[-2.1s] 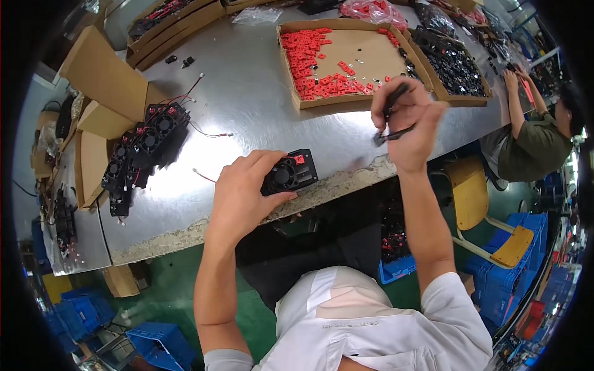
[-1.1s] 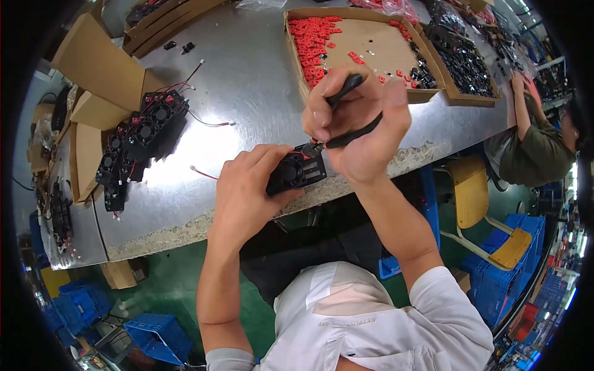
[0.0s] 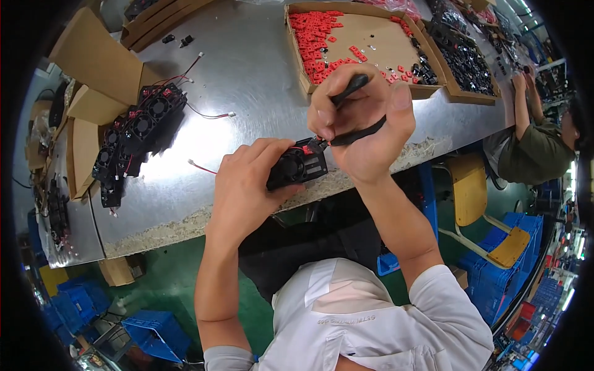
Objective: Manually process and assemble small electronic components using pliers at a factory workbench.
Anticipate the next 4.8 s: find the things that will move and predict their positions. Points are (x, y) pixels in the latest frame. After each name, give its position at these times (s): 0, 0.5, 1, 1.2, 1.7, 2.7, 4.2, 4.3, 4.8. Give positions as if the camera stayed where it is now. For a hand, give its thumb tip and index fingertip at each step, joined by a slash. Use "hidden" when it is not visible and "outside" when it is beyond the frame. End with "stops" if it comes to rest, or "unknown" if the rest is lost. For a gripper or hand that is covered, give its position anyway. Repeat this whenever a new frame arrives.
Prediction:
black fan assembly with wire: (297, 164) (297, 164) (294, 164) (295, 164) (295, 165) (293, 166) (249, 132) (262, 136) (270, 136)
black-handled pliers: (342, 122) (344, 123) (354, 198) (365, 181) (363, 131) (391, 126) stops
small red square clip: (306, 149) (308, 150) (305, 150) (305, 149) (306, 149) (303, 150) (331, 134) stops
small red switch: hidden hidden hidden hidden hidden hidden (299, 162) (292, 174) outside
left hand: (290, 189)/(290, 147) (290, 189)/(290, 148) (294, 188)/(288, 145) (290, 189)/(287, 147) (294, 189)/(286, 146) (294, 191)/(289, 148) (262, 154)/(233, 120) (269, 157)/(244, 121) (273, 157)/(254, 122)
right hand: (424, 78)/(333, 87) (433, 98)/(335, 77) (434, 189)/(359, 167) (438, 171)/(368, 149) (344, 145)/(350, 97) (310, 157)/(311, 145) (300, 184)/(290, 167) (305, 178)/(294, 167) (321, 2)/outside

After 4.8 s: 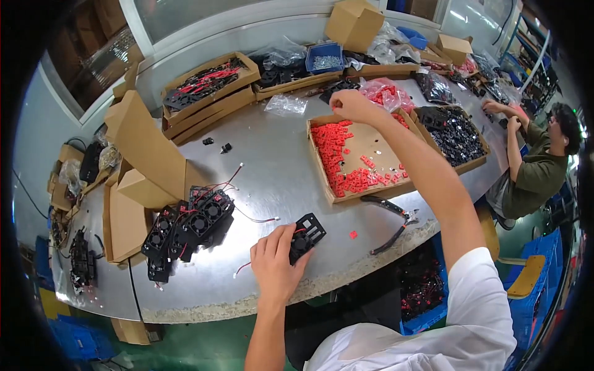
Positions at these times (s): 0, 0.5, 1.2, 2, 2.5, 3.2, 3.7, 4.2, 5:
black fan assembly with wire: (304, 237) (303, 239) (303, 237) (304, 234) (290, 249) (304, 284) (312, 279) (323, 272) (316, 269)
small red square clip: (353, 235) (353, 235) (353, 235) (353, 235) (353, 235) (353, 235) (353, 235) (353, 235) (327, 256)
small red switch: (336, 104) (304, 109) stops
small red switch: hidden hidden hidden hidden (345, 231) (323, 258) (321, 263) (331, 259) hidden
left hand: (307, 253)/(292, 228) (304, 255)/(292, 227) (303, 252)/(292, 226) (307, 250)/(293, 225) (308, 267)/(286, 230) (287, 291)/(291, 257) (325, 299)/(301, 255) (330, 297)/(323, 258) (314, 286)/(313, 254)
right hand: (331, 111)/(330, 106) (377, 113)/(374, 104) (401, 124)/(401, 120) (391, 119)/(391, 116) (352, 235)/(345, 221) (328, 267)/(322, 251) (330, 269)/(326, 256) (339, 267)/(336, 252) (333, 261)/(331, 252)

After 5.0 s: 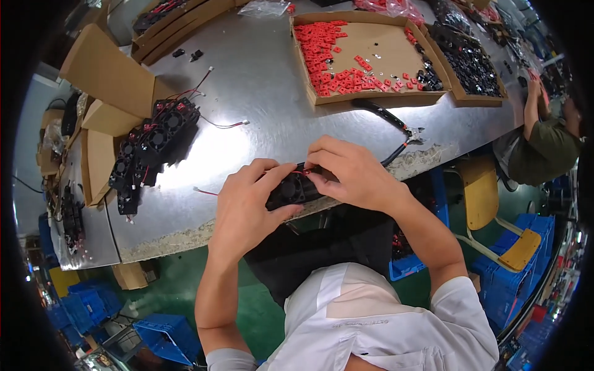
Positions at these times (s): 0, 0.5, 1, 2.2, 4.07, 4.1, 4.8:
small red square clip: (307, 172) (308, 173) (339, 149) (307, 172) stops
right hand: (315, 178)/(313, 167) (316, 180)/(314, 168) (329, 165)/(325, 155) (314, 178)/(312, 166) (312, 175)/(313, 164) (311, 176)/(313, 165) (374, 170)/(379, 114)

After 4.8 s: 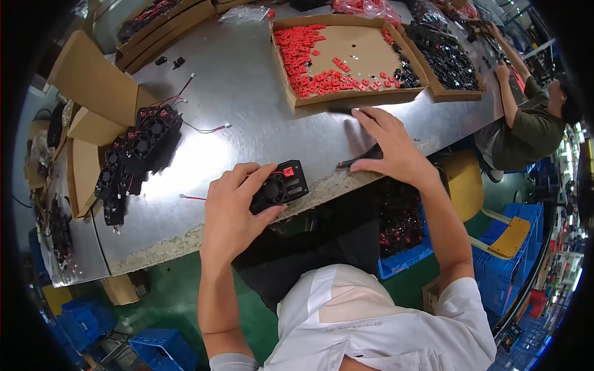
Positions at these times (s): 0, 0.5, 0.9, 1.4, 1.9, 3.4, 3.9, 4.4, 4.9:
black-handled pliers: (369, 141) (345, 117) (319, 133) (312, 134) (307, 131) (338, 117) (354, 141) (364, 176) (370, 141)
left hand: (274, 211)/(270, 168) (279, 203)/(274, 161) (279, 203)/(275, 161) (278, 204)/(276, 161) (278, 204)/(274, 162) (279, 202)/(274, 161) (281, 201)/(273, 161) (274, 203)/(269, 162) (275, 201)/(270, 160)
right hand: (355, 169)/(357, 113) (403, 83)/(317, 65) (394, 83)/(305, 103) (390, 83)/(297, 108) (380, 76)/(291, 105) (395, 95)/(334, 59) (338, 158)/(352, 129) (331, 210)/(347, 152) (451, 106)/(369, 82)

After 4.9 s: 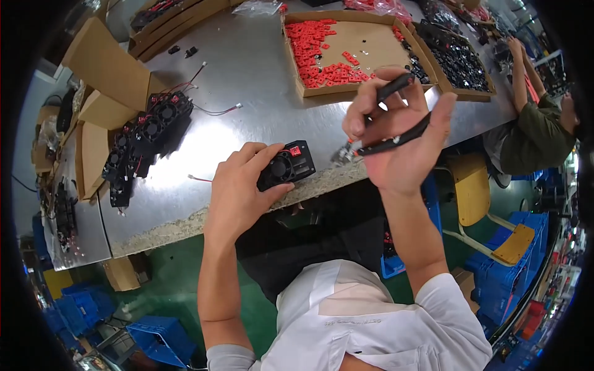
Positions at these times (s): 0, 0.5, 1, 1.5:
black-handled pliers: (376, 129) (333, 125) (327, 126) (325, 127)
right hand: (456, 98)/(376, 72) (416, 95)/(330, 73) (404, 94)/(321, 79) (403, 98)/(318, 81)

